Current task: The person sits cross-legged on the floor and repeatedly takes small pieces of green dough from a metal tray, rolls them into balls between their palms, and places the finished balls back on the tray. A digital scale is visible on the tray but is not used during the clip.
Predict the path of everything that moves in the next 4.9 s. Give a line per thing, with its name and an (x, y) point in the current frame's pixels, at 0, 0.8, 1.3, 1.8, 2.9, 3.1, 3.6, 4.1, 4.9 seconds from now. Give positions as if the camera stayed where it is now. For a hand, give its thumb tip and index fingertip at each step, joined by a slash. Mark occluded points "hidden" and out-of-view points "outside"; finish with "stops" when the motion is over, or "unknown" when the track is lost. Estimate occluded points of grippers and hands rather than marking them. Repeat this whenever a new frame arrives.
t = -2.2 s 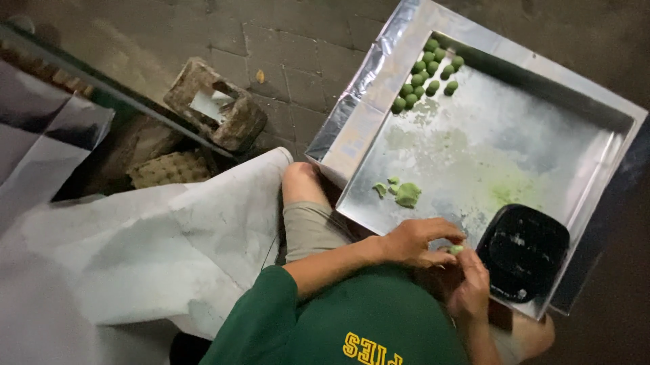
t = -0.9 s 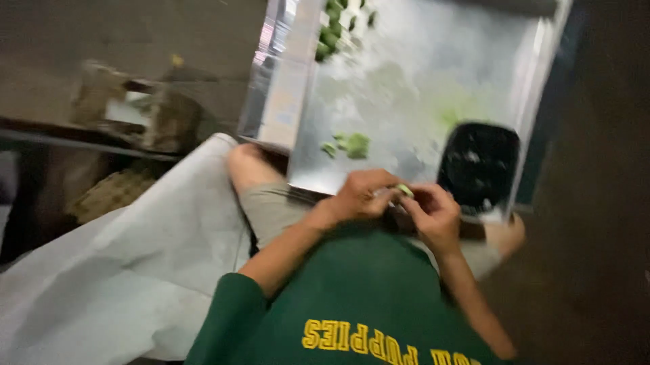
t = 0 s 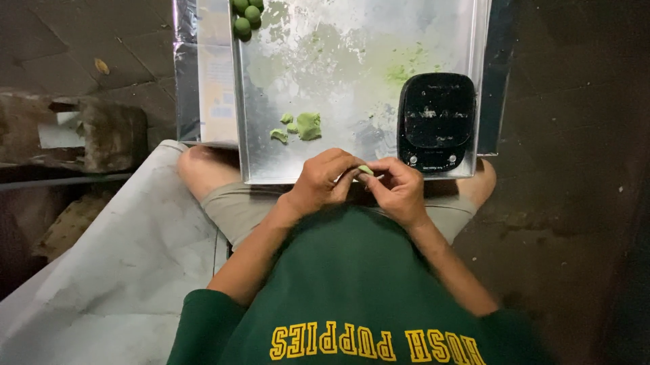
left hand: (361, 168)/(364, 164) (360, 168)/(363, 165) (361, 165)/(366, 158) (358, 164)/(362, 157) (364, 169)/(362, 147) (359, 166)/(363, 162) (357, 163)/(361, 158) (357, 163)/(358, 159) (361, 172)/(363, 165)
right hand: (360, 176)/(366, 166) (362, 175)/(367, 169) (366, 170)/(371, 167) (362, 169)/(369, 163) (371, 162)/(371, 164) (366, 167)/(369, 163) (362, 171)/(365, 173) stops

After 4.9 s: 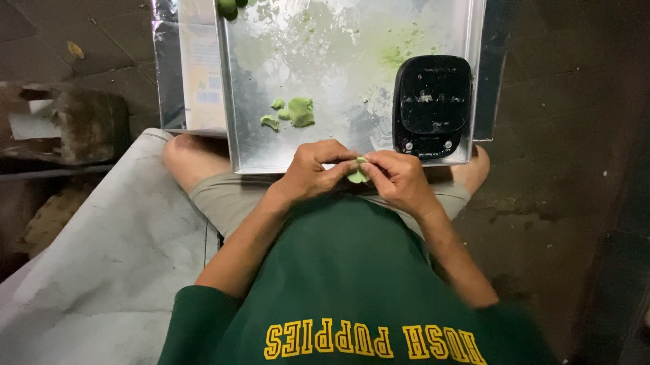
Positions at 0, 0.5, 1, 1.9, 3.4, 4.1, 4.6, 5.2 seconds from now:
small piece of green dough: (359, 169) (360, 154) (366, 155) (360, 163) (365, 152) (365, 159) (362, 161) (360, 150)
left hand: (357, 162)/(358, 154) (362, 162)/(358, 141) (355, 158)/(350, 141) (351, 147)/(352, 147) (358, 164)/(362, 152) (355, 160)/(358, 150) (356, 161)/(356, 156) (357, 158)/(358, 143)
right hand: (362, 163)/(360, 161) (364, 155)/(364, 152) (366, 149)/(370, 144) (366, 157)/(368, 152) (376, 152)/(376, 143) (363, 168)/(371, 153) (363, 165)/(369, 158) (360, 166)/(363, 155)

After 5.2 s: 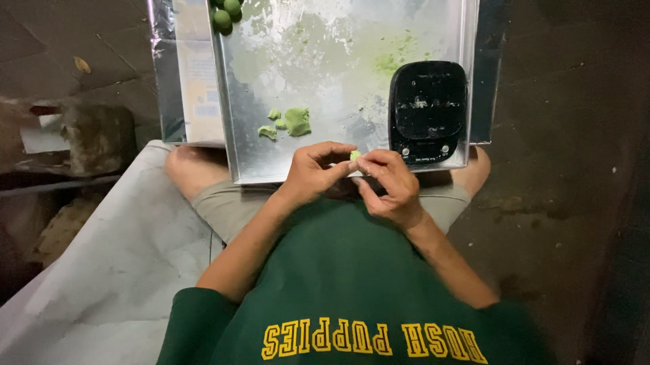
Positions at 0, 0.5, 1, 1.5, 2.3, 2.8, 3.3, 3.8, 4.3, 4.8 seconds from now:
small piece of green dough: (355, 157) (363, 166) (355, 169) (352, 183) (356, 176) (354, 171) stops
left hand: (353, 164)/(353, 150) (355, 162)/(355, 151) (357, 176)/(354, 166) (354, 184)/(359, 175) (351, 182)/(345, 174) (349, 177)/(346, 172) (346, 175)/(343, 166) (349, 173)/(346, 162) (345, 169)/(346, 163) (343, 172)/(343, 168)
right hand: (356, 173)/(358, 163) (358, 177)/(368, 148) (343, 179)/(352, 162) (347, 183)/(347, 169) (353, 184)/(358, 170) (361, 171)/(358, 167) (357, 180)/(361, 166) (347, 176)/(354, 166) stops

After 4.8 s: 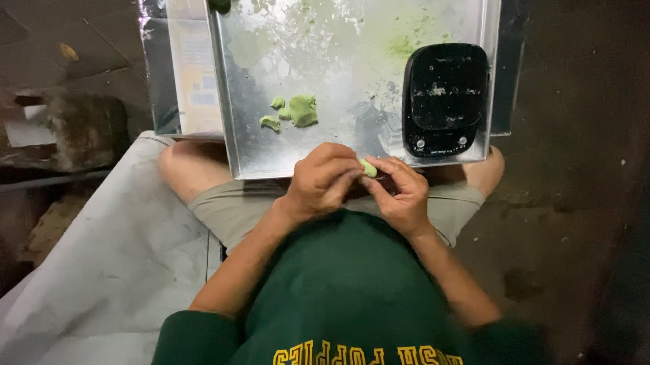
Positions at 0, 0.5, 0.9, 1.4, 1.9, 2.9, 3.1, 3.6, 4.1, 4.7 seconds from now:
left hand: (357, 168)/(358, 164) (358, 168)/(359, 164) (358, 174)/(360, 168) (361, 176)/(361, 176) (362, 172)/(361, 170) (359, 172)/(361, 166) (359, 173)/(357, 162) (364, 175)/(360, 160) (356, 172)/(359, 173) (363, 182)/(356, 163)
right hand: (363, 176)/(368, 157) (363, 177)/(368, 161) (362, 184)/(366, 166) (375, 183)/(367, 176) (376, 172)/(369, 169) (376, 174)/(365, 160) (367, 174)/(375, 152) (361, 176)/(361, 157) stops

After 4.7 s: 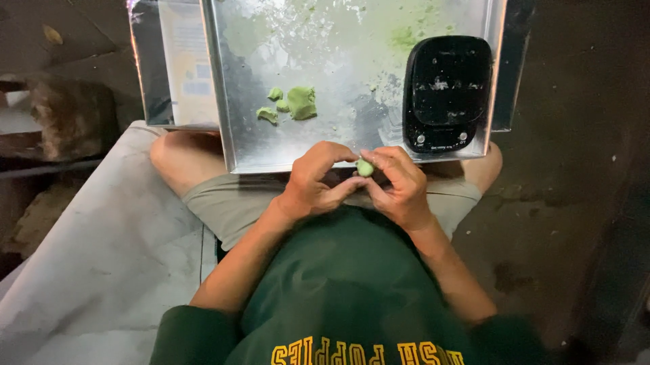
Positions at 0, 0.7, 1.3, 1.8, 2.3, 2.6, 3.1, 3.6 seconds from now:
small piece of green dough: (365, 167) (354, 165) (355, 173) (350, 173) (349, 172) (353, 177) (350, 168) (347, 159)
left hand: (364, 178)/(357, 158) (359, 173)/(361, 155) (358, 178)/(364, 162) (360, 175)/(364, 171) (361, 173)/(362, 177) (359, 173)/(366, 168) (351, 170)/(353, 176) (354, 171)/(359, 170)
right hand: (357, 172)/(363, 153) (353, 175)/(359, 162) (347, 179)/(354, 156) (349, 176)/(351, 160) (347, 176)/(348, 162) (342, 183)/(343, 163) (343, 189)/(338, 164) (359, 165)/(348, 150)

